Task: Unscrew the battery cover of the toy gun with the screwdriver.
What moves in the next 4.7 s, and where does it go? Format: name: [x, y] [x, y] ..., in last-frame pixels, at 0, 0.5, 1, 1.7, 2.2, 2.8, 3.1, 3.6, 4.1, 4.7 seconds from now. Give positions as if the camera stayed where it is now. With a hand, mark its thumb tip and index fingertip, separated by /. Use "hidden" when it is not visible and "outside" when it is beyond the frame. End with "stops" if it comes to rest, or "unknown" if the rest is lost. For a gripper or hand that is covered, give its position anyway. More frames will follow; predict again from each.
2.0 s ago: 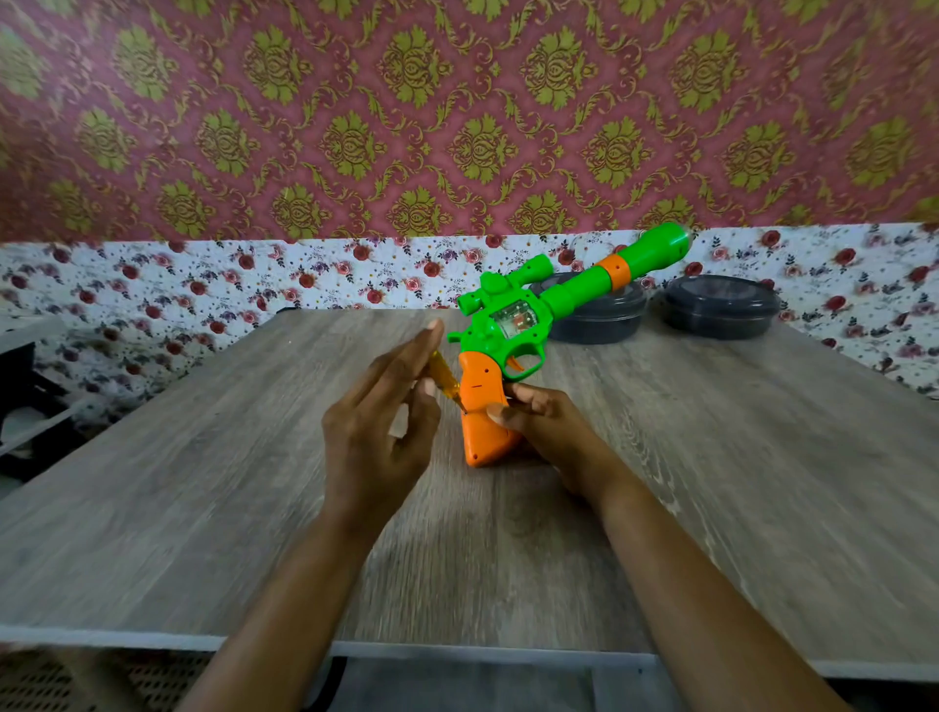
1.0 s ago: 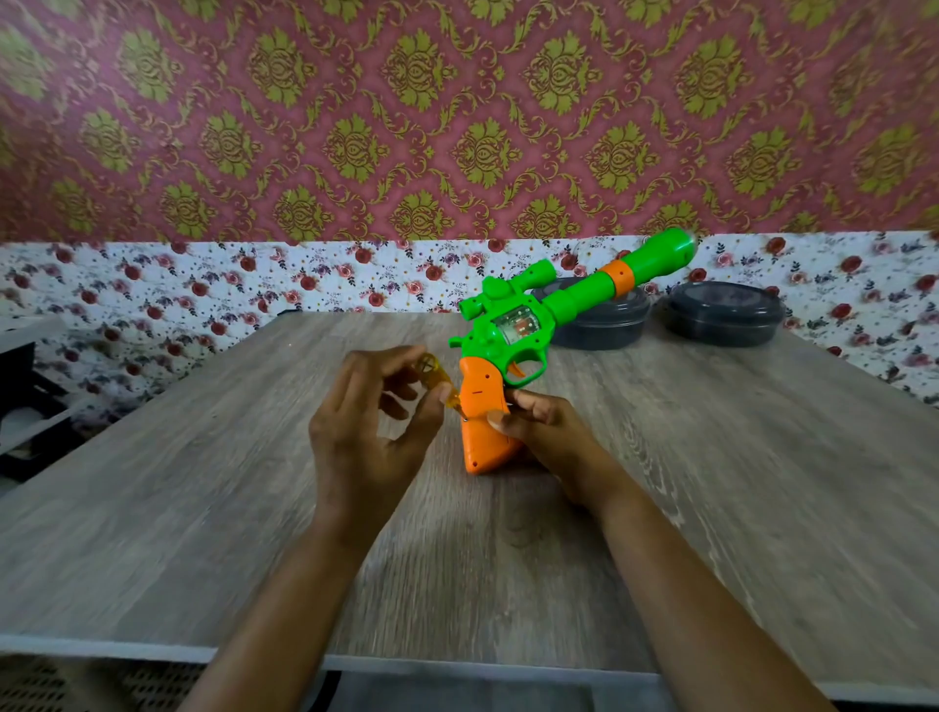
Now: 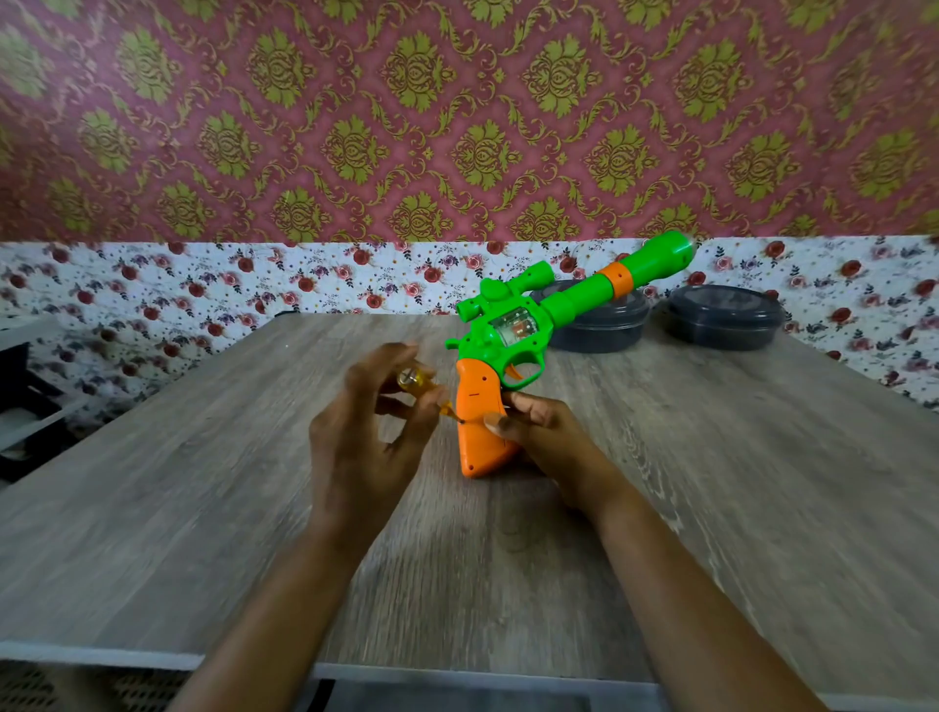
green and orange toy gun: [531, 320] [531, 322] [531, 322] [531, 319] [535, 319] [520, 283] [425, 285] [318, 331] [319, 307] [413, 263]
yellow screwdriver: [428, 392] [437, 385] [432, 388] [426, 391] [425, 381] [411, 455] [423, 446] [417, 445] stops
orange battery cover: [480, 423] [479, 424] [479, 424] [480, 424] [480, 424] [477, 414] [454, 393] hidden hidden [458, 375]
left hand: [438, 387]/[408, 347] [436, 385]/[417, 341] [419, 382]/[421, 324] [433, 382]/[413, 342] [416, 378]/[395, 325] [442, 417]/[450, 420] [448, 408]/[465, 407] [431, 411]/[445, 392] [429, 403]/[444, 395] [436, 398]/[464, 397]
right hand: [485, 419]/[475, 394] [485, 420]/[475, 396] [485, 419]/[472, 396] [485, 417]/[472, 393] [488, 419]/[475, 393] [488, 414]/[488, 378] [464, 408]/[455, 365] [438, 402]/[410, 331] [435, 392]/[415, 323] [467, 383]/[460, 334]

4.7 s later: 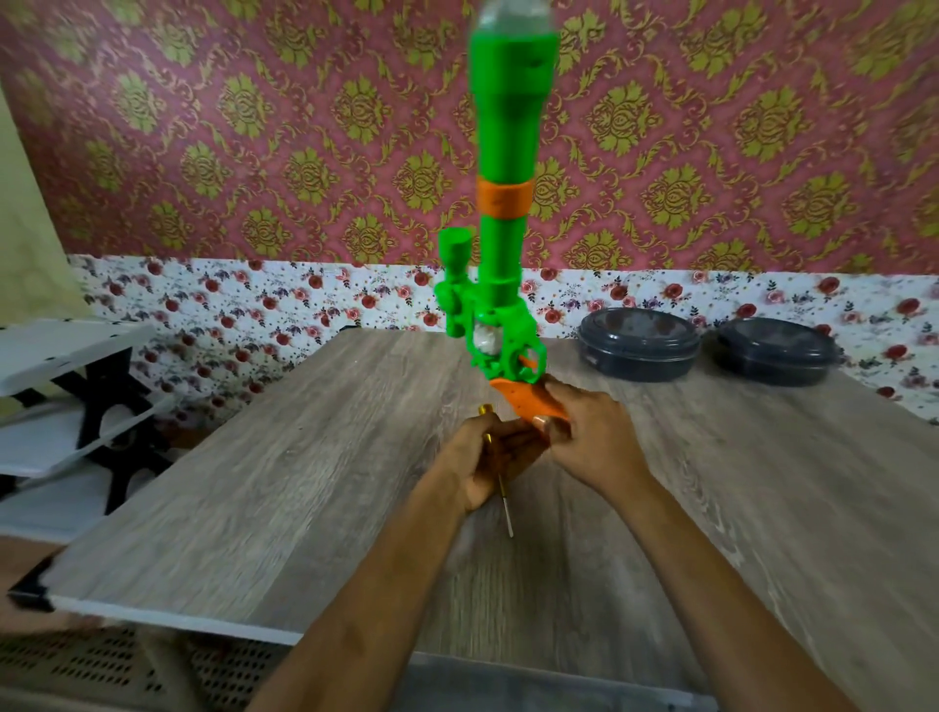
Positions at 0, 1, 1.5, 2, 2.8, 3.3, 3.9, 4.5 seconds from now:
green and orange toy gun: [497, 305] [628, 356] stops
yellow screwdriver: [496, 461] [536, 411] [546, 416] [545, 419] [546, 417] [549, 413] [550, 413] [564, 580]
orange battery cover: [534, 407] [565, 446] [565, 444] stops
left hand: [511, 425]/[538, 427] [534, 398]/[520, 351] [548, 405]/[544, 366] [543, 405]/[539, 366] [555, 408]/[546, 360] [555, 405]/[539, 378] [532, 404]/[546, 356] [585, 526]/[591, 530]
right hand: [543, 415]/[536, 369] [574, 444]/[570, 417] [572, 438]/[567, 416] [569, 438]/[565, 415] [568, 437]/[562, 413] [570, 437]/[564, 411] [570, 437]/[567, 409] [568, 437]/[567, 418]

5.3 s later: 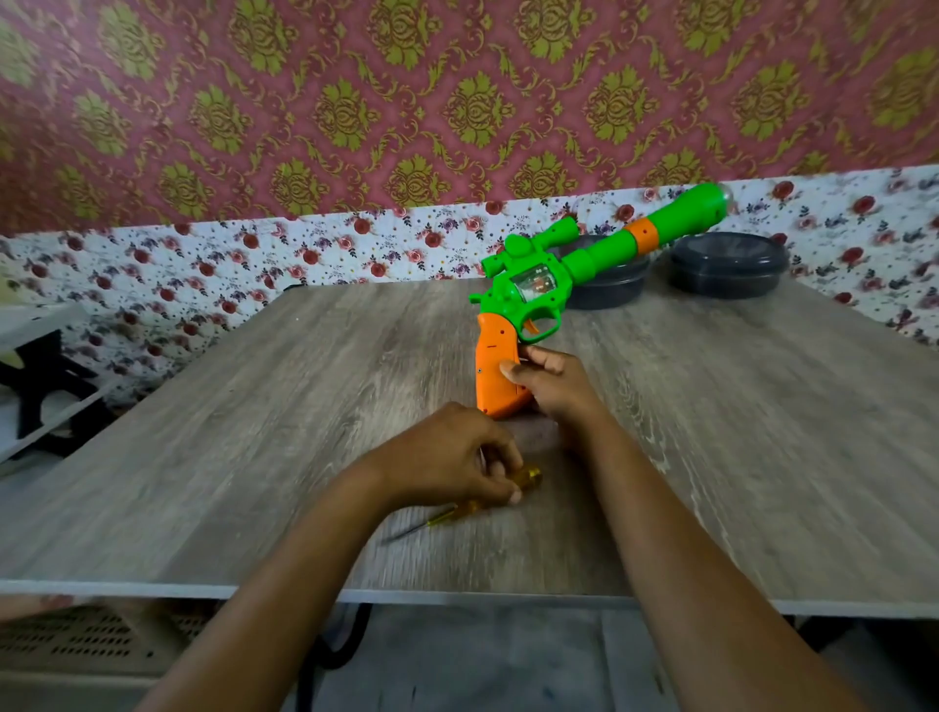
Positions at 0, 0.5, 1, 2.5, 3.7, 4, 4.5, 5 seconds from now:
yellow screwdriver: [472, 504] [415, 334] [441, 347] [448, 353] [443, 346] [436, 362] [444, 353] [373, 357]
left hand: [519, 488]/[523, 468] [404, 324]/[376, 282] [438, 339]/[419, 292] [444, 348]/[428, 331] [431, 346]/[431, 294] [453, 352]/[420, 346] [441, 351]/[441, 322] [336, 323]/[340, 331]

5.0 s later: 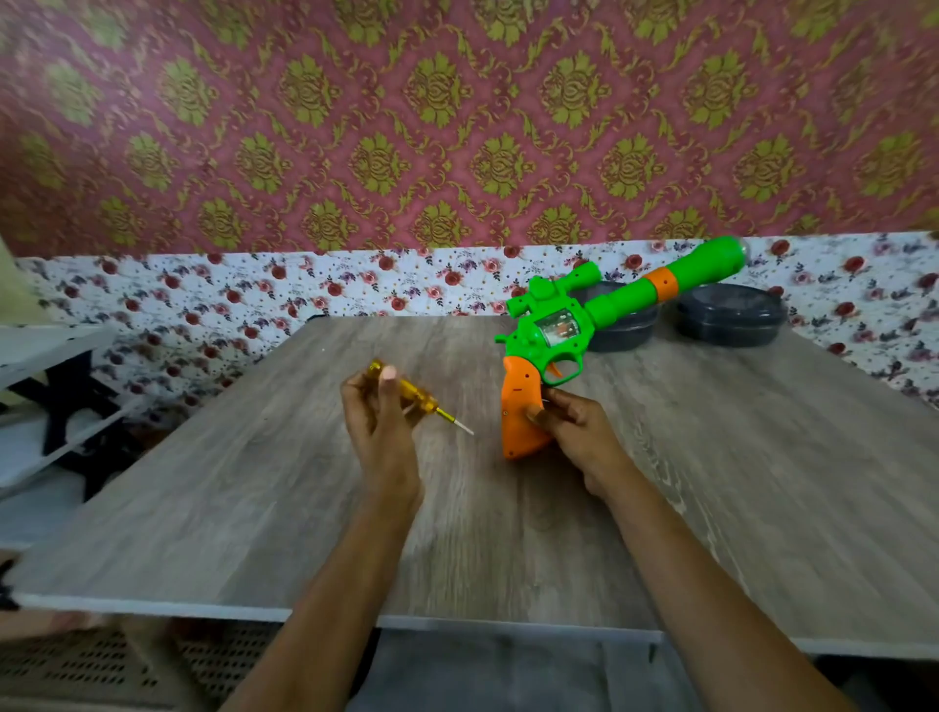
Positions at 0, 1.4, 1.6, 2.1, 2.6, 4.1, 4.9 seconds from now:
green and orange toy gun: [574, 321] [562, 292] [556, 306] [565, 326] [563, 327] [560, 322] [566, 320]
yellow screwdriver: [417, 396] [445, 364] [436, 372] [432, 391] [402, 356] [373, 389] [373, 389]
orange battery cover: [522, 414] [499, 387] [498, 394] [504, 403] [505, 407] [502, 411] [485, 409]
left hand: [387, 365]/[391, 373] [442, 384]/[440, 378] [433, 377]/[437, 378] [431, 386]/[436, 386] [409, 363]/[413, 361] [506, 418]/[501, 395] [485, 421]/[497, 394]
right hand: [526, 410]/[524, 383] [508, 383]/[507, 356] [505, 390]/[507, 364] [511, 398]/[515, 383] [511, 403]/[516, 385] [510, 406]/[511, 384] [514, 391]/[511, 370]

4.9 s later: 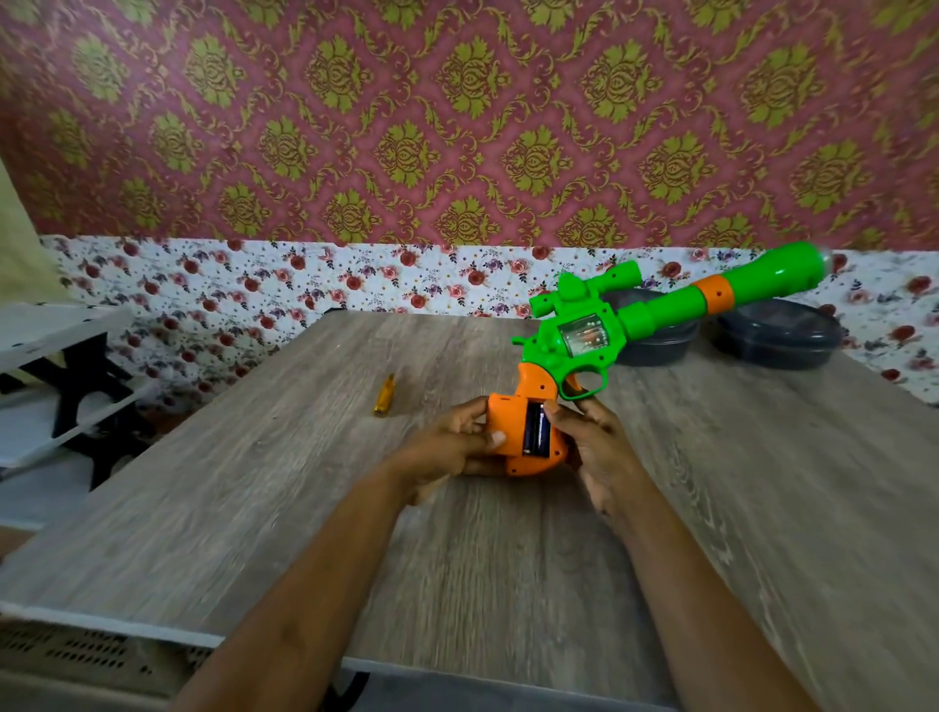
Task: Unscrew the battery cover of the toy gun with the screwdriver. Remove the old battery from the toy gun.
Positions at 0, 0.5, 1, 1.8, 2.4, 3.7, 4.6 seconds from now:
green and orange toy gun: [602, 332] [612, 339] [612, 341] [613, 341] [608, 341] [614, 348] [591, 336]
yellow screwdriver: [386, 393] [386, 393] [386, 393] [457, 339] [514, 417] [484, 407] [455, 463]
orange battery cover: [506, 424] [476, 364] [479, 383] stops
left hand: [506, 439]/[520, 409] [454, 362]/[469, 349] [461, 383]/[469, 362] [446, 319]/[445, 317] [518, 404]/[520, 388] [471, 380]/[466, 381] [529, 441]/[540, 426]

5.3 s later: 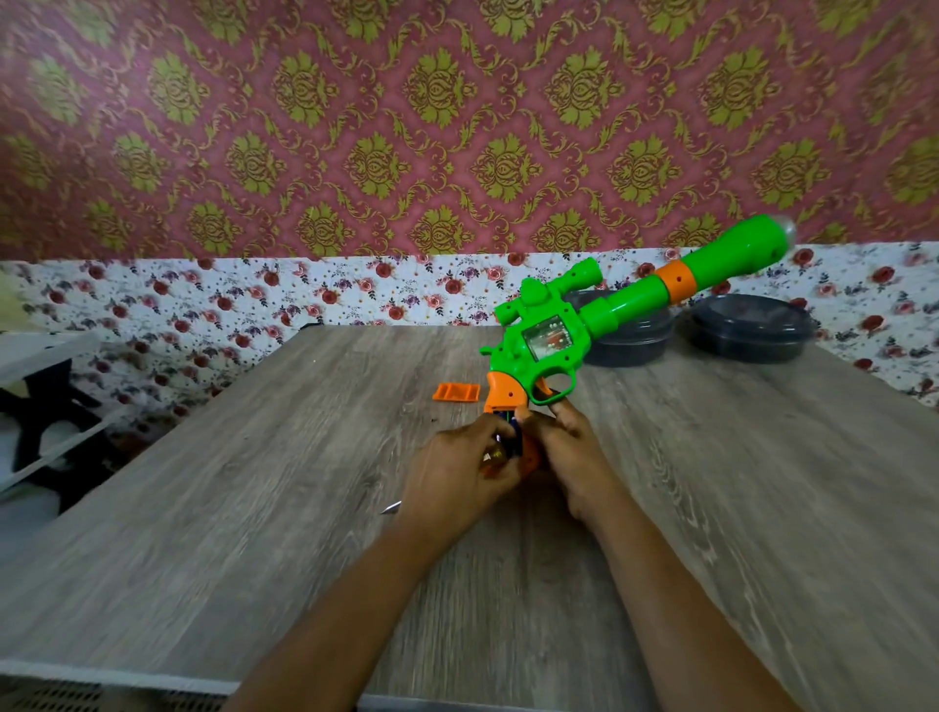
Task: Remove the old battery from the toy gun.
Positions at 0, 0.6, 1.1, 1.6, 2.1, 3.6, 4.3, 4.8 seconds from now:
green and orange toy gun: [568, 332] [576, 338] [589, 338] [588, 342] [585, 343] [593, 348] [585, 345] [598, 347]
yellow screwdriver: [445, 479] [443, 479] [430, 467] [358, 451] [396, 340] [490, 395] [467, 387] [488, 377]
dark blue AA battery: [514, 439] [517, 436] [499, 425] [417, 405] stops
left hand: [523, 459]/[517, 437] [532, 452]/[515, 429] [489, 440]/[489, 425] [410, 408]/[399, 408] [403, 340]/[421, 334] [514, 399]/[497, 382] [453, 355]/[450, 361] [499, 374]/[496, 361]
right hand: [514, 410]/[507, 391] [519, 409]/[512, 392] [527, 411]/[521, 392] [523, 410]/[521, 393] [525, 411]/[521, 392] [531, 415]/[526, 394] stops

